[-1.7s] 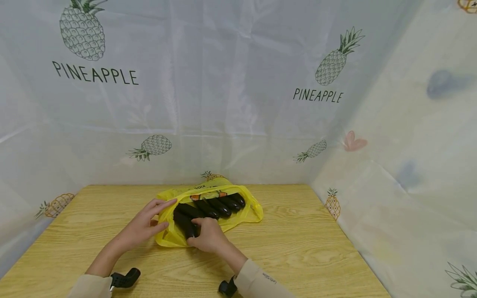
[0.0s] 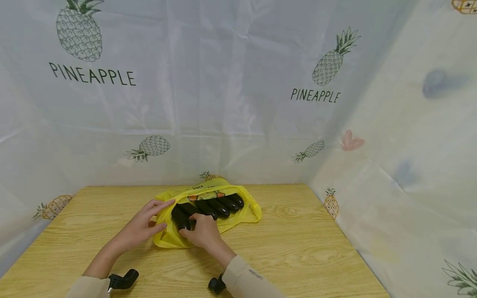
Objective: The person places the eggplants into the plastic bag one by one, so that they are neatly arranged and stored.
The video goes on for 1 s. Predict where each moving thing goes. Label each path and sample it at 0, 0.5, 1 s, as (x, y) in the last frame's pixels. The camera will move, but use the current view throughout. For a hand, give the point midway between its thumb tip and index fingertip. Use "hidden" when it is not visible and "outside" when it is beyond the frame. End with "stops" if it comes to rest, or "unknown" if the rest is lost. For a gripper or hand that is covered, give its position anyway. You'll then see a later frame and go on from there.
right hand: (183, 228) (188, 227) (224, 217)

